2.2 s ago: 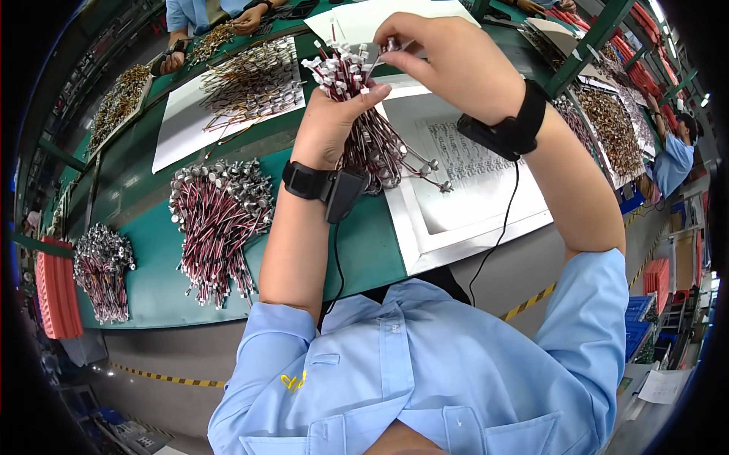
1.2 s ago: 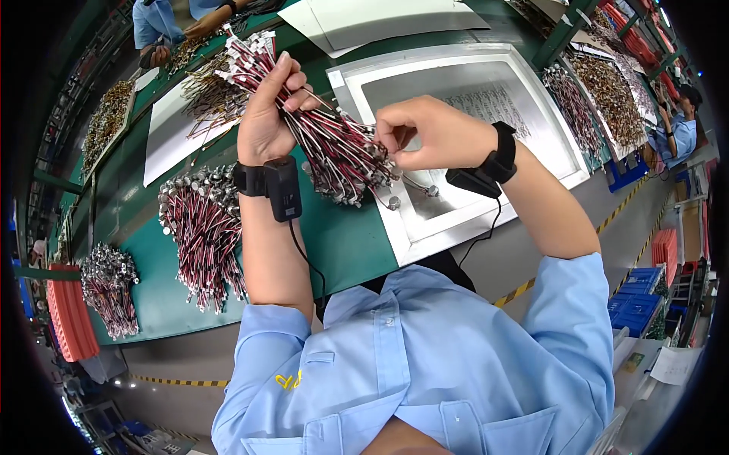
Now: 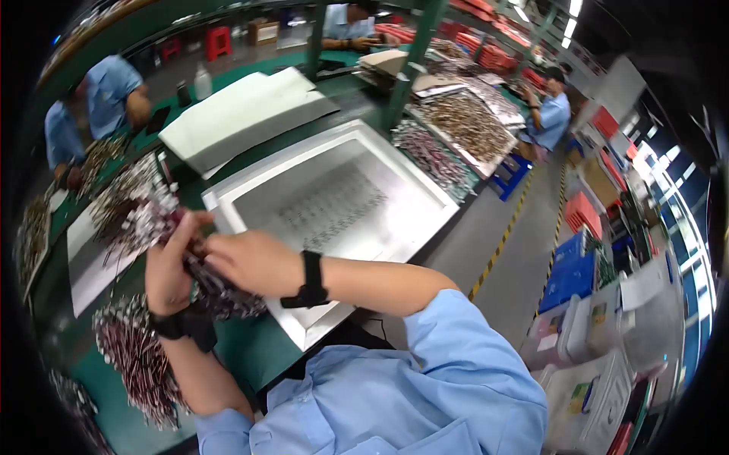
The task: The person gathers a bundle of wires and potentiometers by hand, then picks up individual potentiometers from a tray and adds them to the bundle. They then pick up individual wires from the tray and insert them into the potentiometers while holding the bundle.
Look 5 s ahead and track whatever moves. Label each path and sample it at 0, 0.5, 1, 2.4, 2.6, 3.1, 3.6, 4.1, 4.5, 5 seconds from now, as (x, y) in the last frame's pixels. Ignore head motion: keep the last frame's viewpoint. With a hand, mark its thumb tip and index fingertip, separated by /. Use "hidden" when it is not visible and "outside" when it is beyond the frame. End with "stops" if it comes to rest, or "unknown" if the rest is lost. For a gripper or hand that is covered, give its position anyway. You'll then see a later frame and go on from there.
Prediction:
bundle of wired potentiometers: (191, 256) (201, 240) (206, 269) (169, 272) (183, 273) (158, 276) (126, 270) (172, 266) (188, 229) (237, 258)
single wired potentiometer: hidden hidden hidden (271, 197) (204, 248) hidden hidden hidden hidden hidden
single wired potentiometer: hidden hidden hidden hidden hidden (237, 296) (291, 221) (213, 255) hidden hidden
left hand: (187, 220)/(195, 212) (220, 222)/(220, 218) (214, 227)/(211, 219) (145, 216)/(147, 216) (170, 212)/(172, 216) (115, 227)/(118, 219) (83, 232)/(90, 228) (168, 217)/(173, 214) (211, 225)/(211, 221) (250, 220)/(251, 215)
right hand: (214, 264)/(219, 255) (155, 163)/(151, 129) (157, 245)/(146, 216) (267, 206)/(279, 228) (211, 252)/(232, 257) (239, 313)/(235, 293) (328, 237)/(325, 247) (241, 278)/(229, 268) (214, 162)/(206, 141) (166, 204)/(152, 174)

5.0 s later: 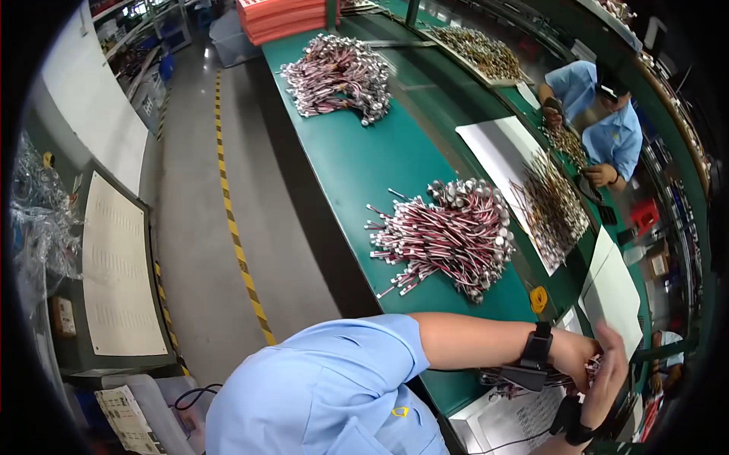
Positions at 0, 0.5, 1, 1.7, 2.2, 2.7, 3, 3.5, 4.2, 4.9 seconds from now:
bundle of wired potentiometers: (552, 373) (578, 332) (533, 382) (516, 363) (509, 354) (489, 348) (490, 338) (472, 348) (448, 363) (451, 368)
left hand: (583, 389)/(583, 386) (603, 364)/(616, 341) (513, 450)/(516, 450) (526, 385)/(527, 393) (528, 364)/(528, 374) (511, 351)/(514, 365) (503, 352)/(509, 359) (478, 353)/(482, 363) (452, 375)/(445, 382) (453, 387)/(452, 385)
right hand: (621, 347)/(630, 315) (564, 399)/(540, 383) (549, 356)/(529, 364) (505, 385)/(501, 396) (507, 363)/(507, 359) (479, 391)/(506, 364) (449, 393)/(494, 372) (424, 395)/(461, 378) (457, 417)/(472, 404) (466, 420)/(477, 407)

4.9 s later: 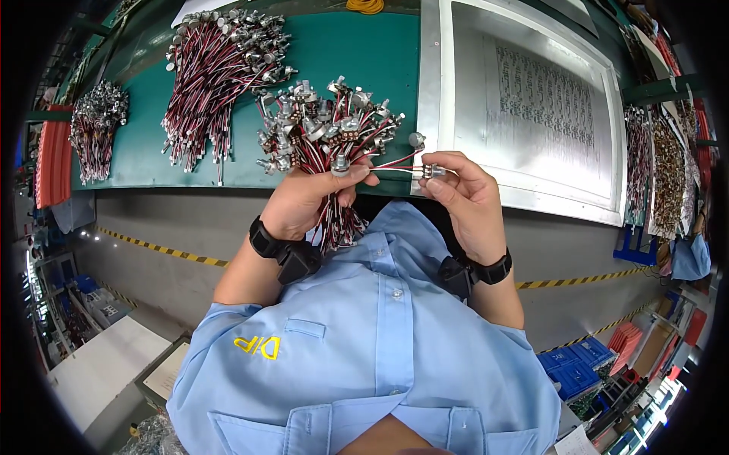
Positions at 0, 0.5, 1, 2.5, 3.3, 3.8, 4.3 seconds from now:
single wired potentiometer: (417, 171) (413, 185) (412, 162) (433, 124) (421, 111) stops
left hand: (360, 167)/(365, 165) (357, 190)/(363, 178) (353, 177)/(359, 159) (344, 134)/(364, 145) (346, 134)/(364, 145) (351, 132)/(371, 141) (346, 132)/(370, 136)
right hand: (433, 185)/(428, 157) (433, 161)/(413, 132) (446, 154)/(422, 127) (424, 117)/(392, 107) (388, 110)/(372, 97) (395, 112)/(382, 100) (398, 117)/(385, 107)

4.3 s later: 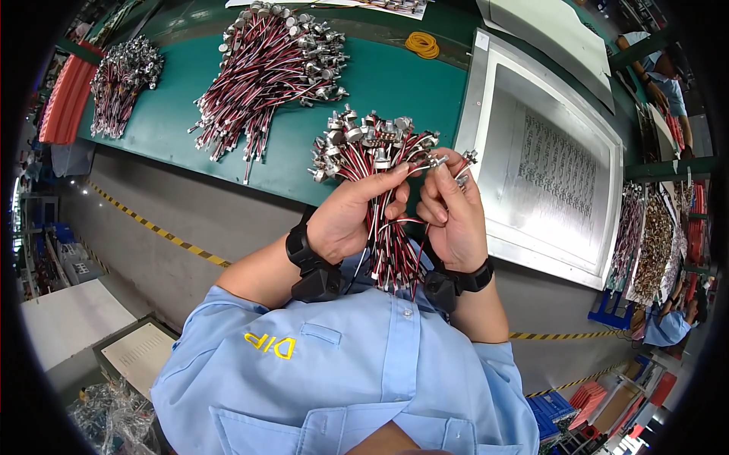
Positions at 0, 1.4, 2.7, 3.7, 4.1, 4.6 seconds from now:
bundle of wired potentiometers: (377, 180) (356, 171) (279, 160) (375, 168) (376, 165) (381, 167)
single wired potentiometer: (464, 168) (627, 125) hidden hidden hidden hidden
left hand: (395, 167)/(414, 175) (382, 193)/(375, 204) (294, 162)/(311, 172) (406, 177)/(408, 183) (407, 180)/(410, 181) (403, 181)/(411, 189)
right hand: (444, 166)/(433, 154) (631, 136)/(623, 134) (356, 127)/(353, 122) (452, 201)/(449, 181) (452, 207)/(454, 184) (468, 184)/(467, 166)

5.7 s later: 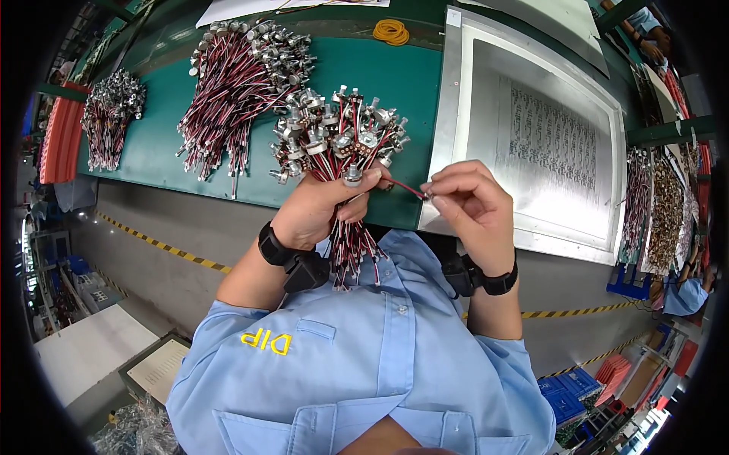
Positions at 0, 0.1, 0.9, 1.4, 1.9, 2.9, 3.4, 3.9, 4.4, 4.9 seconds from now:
left hand: (373, 167)/(383, 176) (369, 166)/(379, 172) (367, 178)/(376, 196) (366, 168)/(370, 179) (363, 167)/(377, 170) (381, 193)/(385, 179) (375, 184)/(376, 179) (372, 182)/(375, 178) (373, 179)/(381, 175) (364, 172)/(380, 185)
right hand: (438, 203)/(436, 190) (431, 225)/(430, 213) (410, 162)/(417, 137) (416, 185)/(413, 166) (417, 206)/(414, 188) (404, 202)/(411, 193) (394, 207)/(393, 193) (392, 198)/(396, 194) (391, 202)/(401, 189) (427, 213)/(427, 194)

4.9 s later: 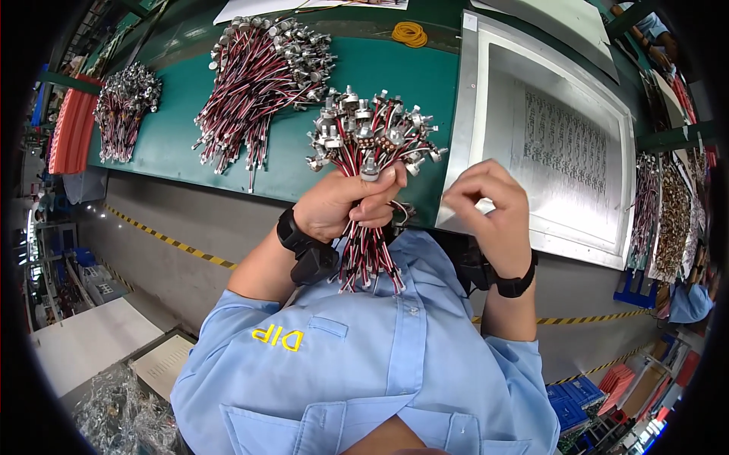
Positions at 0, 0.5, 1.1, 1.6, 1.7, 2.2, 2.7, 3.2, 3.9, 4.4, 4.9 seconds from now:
left hand: (385, 169)/(399, 182) (388, 169)/(395, 183) (390, 172)/(400, 173) (416, 189)/(411, 177) (405, 180)/(399, 182) (395, 167)/(385, 189) (404, 175)/(402, 182) (405, 185)/(406, 182) (407, 187)/(405, 188) (394, 172)/(410, 175) (410, 189)/(419, 178)
right hand: (445, 211)/(445, 192) (446, 182)/(441, 155) (443, 214)/(441, 192) (409, 186)/(421, 160) (422, 183)/(433, 157) (436, 190)/(445, 157) (431, 196)/(442, 164) (435, 196)/(434, 183) (451, 189)/(460, 176) (430, 211)/(435, 186) (444, 168)/(439, 153)

